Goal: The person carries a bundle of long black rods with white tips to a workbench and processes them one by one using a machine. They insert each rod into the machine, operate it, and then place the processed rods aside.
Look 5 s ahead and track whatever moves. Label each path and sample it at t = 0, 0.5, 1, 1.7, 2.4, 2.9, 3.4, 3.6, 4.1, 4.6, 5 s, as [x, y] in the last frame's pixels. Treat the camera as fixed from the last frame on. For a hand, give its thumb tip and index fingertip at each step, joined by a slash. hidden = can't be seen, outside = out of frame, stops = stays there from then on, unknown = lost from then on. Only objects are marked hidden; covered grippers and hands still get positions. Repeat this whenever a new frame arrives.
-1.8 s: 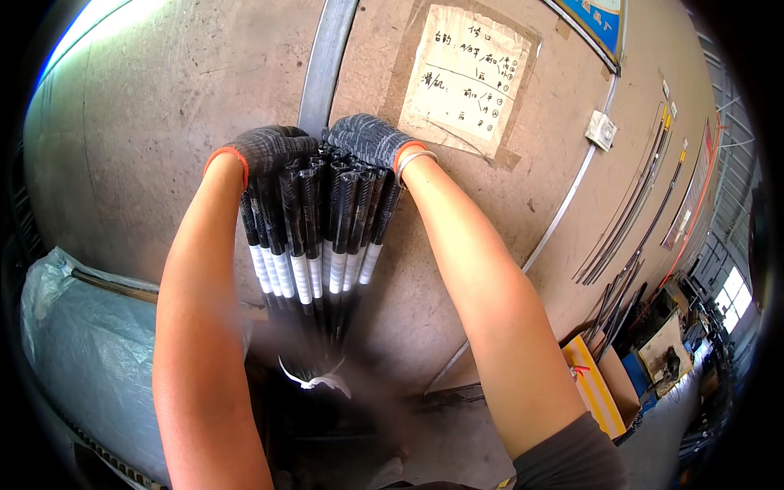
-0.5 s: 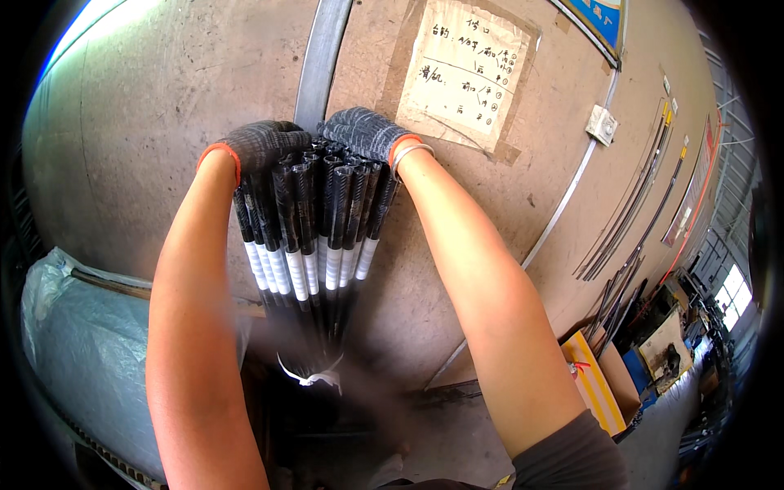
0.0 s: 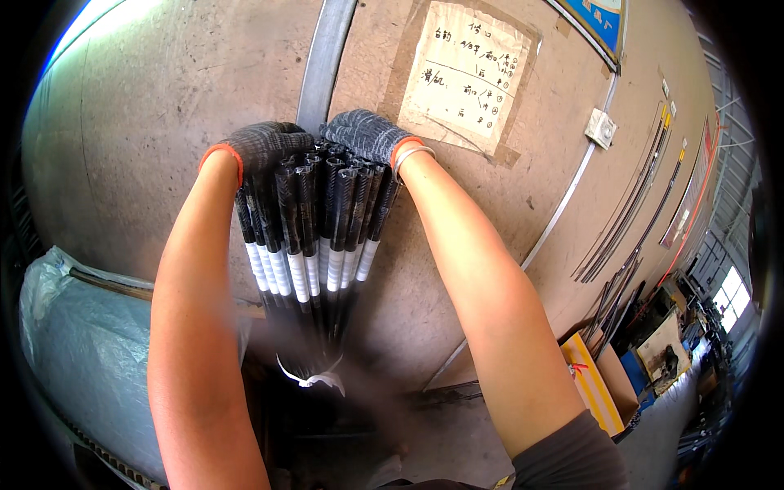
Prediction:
left hand: [309, 142]/[305, 149] [311, 142]/[305, 149] [308, 144]/[304, 148] [308, 144]/[304, 147] [293, 180]/[317, 147] [280, 182]/[310, 145] [279, 185]/[311, 143] [278, 187]/[313, 145] [276, 184]/[315, 146] [278, 191]/[312, 146] [282, 186]/[312, 146]

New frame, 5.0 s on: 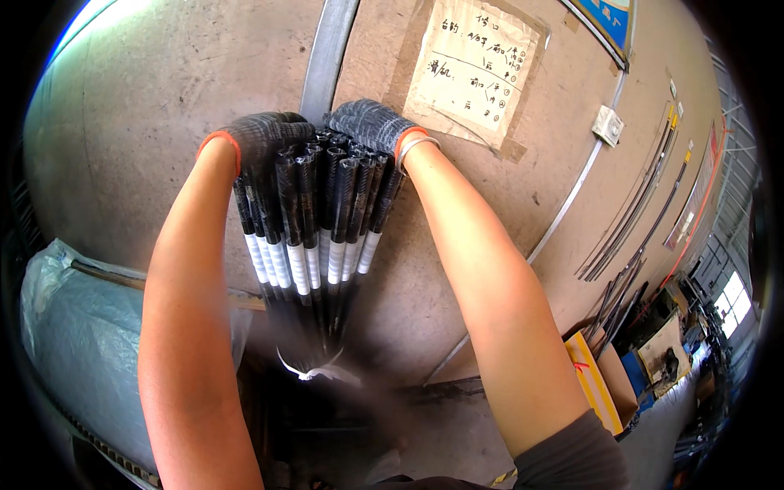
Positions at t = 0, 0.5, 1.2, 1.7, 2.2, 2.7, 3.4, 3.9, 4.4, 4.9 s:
left hand: [286, 176]/[317, 136] [315, 135]/[317, 141] [317, 134]/[312, 138] [315, 137]/[313, 137] [289, 179]/[324, 134] [318, 139]/[312, 137] [313, 132]/[307, 138] stops

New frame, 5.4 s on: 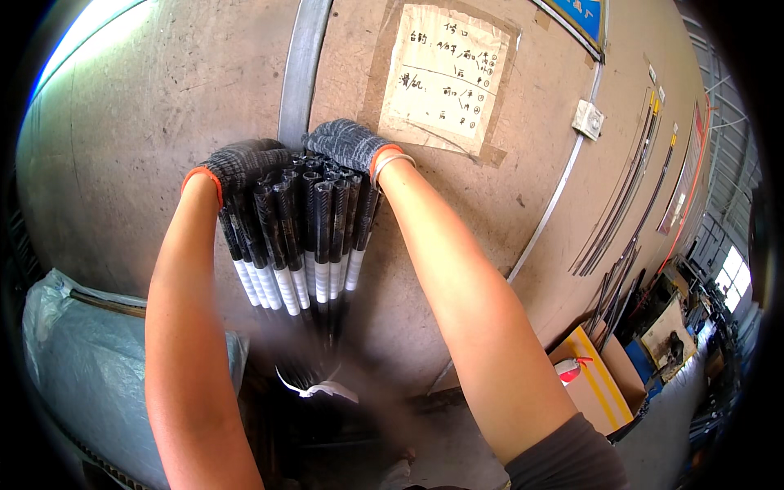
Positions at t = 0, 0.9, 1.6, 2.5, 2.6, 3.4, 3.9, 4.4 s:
left hand: [296, 157]/[285, 157] [285, 155]/[281, 157] [285, 156]/[283, 157] [293, 159]/[280, 156] [294, 158]/[280, 157] [292, 157]/[279, 157] [284, 157]/[282, 158] [278, 154]/[273, 156]
right hand: [307, 146]/[312, 143] [314, 148]/[301, 143] [309, 149]/[305, 144] [311, 150]/[306, 145] [311, 150]/[306, 145] [309, 149]/[304, 144] [314, 148]/[305, 143] [302, 145]/[294, 140]

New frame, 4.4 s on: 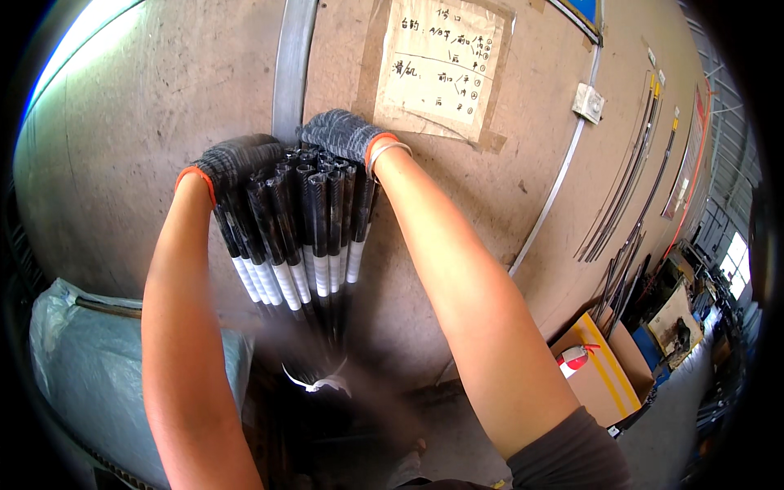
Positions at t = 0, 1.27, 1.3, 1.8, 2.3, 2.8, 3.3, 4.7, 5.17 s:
bundle of black rods with white bands: [300, 269] [304, 271] [304, 271] [306, 272] [308, 272] [307, 271] [307, 272] [309, 275] [315, 274]
left hand: [282, 150]/[279, 152] [287, 152]/[281, 151] [284, 152]/[278, 151] [286, 153]/[279, 152] [284, 153]/[281, 153] [287, 154]/[282, 149] [292, 153]/[283, 148] [295, 153]/[286, 149] [301, 153]/[291, 149]
right hand: [308, 140]/[300, 135] [307, 146]/[312, 149] [304, 145]/[310, 150] [304, 148]/[310, 150] [304, 144]/[308, 149] [299, 151]/[306, 149] [303, 151]/[310, 146] [316, 148]/[312, 148] [312, 153]/[322, 148]

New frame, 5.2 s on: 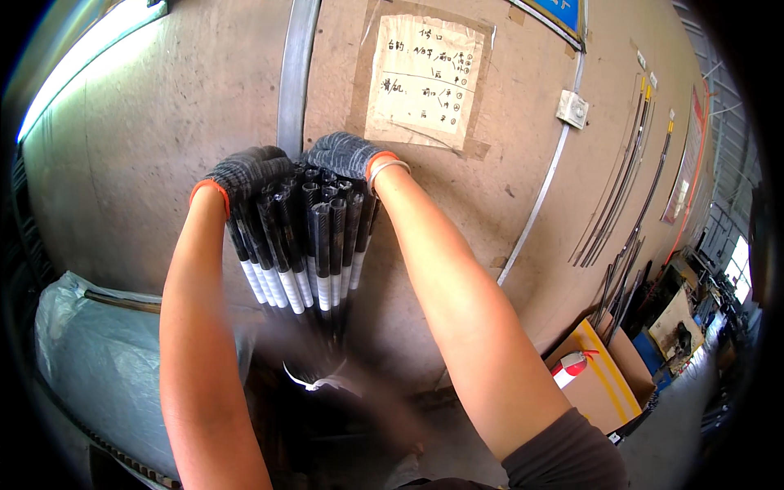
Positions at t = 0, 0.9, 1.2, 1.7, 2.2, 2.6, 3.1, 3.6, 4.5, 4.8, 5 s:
left hand: [289, 166]/[281, 162] [289, 174]/[281, 168] [291, 176]/[282, 167] [290, 178]/[282, 169] [285, 179]/[276, 171] [288, 177]/[279, 169] [289, 179]/[279, 170] [286, 176]/[278, 170] [288, 174]/[281, 171] [286, 171]/[280, 164] [272, 179]/[270, 173]
right hand: [301, 165]/[311, 160] [306, 166]/[318, 163] [312, 167]/[321, 162] [323, 168]/[318, 163] [305, 172]/[316, 166] [324, 171]/[310, 167] [310, 172]/[320, 166] [317, 175]/[311, 165] [320, 166]/[317, 165] [323, 142]/[310, 134] [431, 121]/[421, 104]

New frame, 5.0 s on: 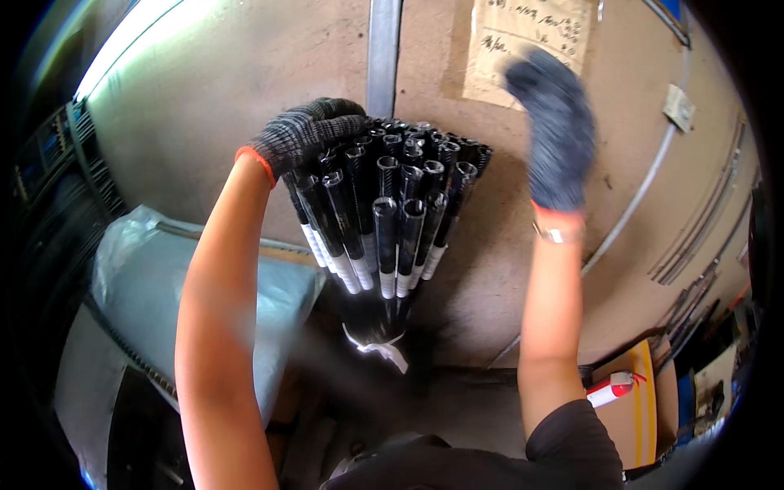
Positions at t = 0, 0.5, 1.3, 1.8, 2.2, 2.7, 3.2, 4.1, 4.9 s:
bundle of black rods with white bands: [376, 251] [322, 309] [323, 398] [315, 424] [315, 466] outside outside hidden hidden
left hand: [354, 124]/[354, 117] [272, 175]/[279, 150] [372, 315]/[306, 262] outside/[296, 413] outside outside unknown
right hand: [545, 81]/[533, 59] [376, 374]/[358, 389] [318, 415]/[300, 427] [324, 427]/[306, 438] [332, 441]/[316, 450] [342, 455]/[330, 463] [258, 487]/outside unknown

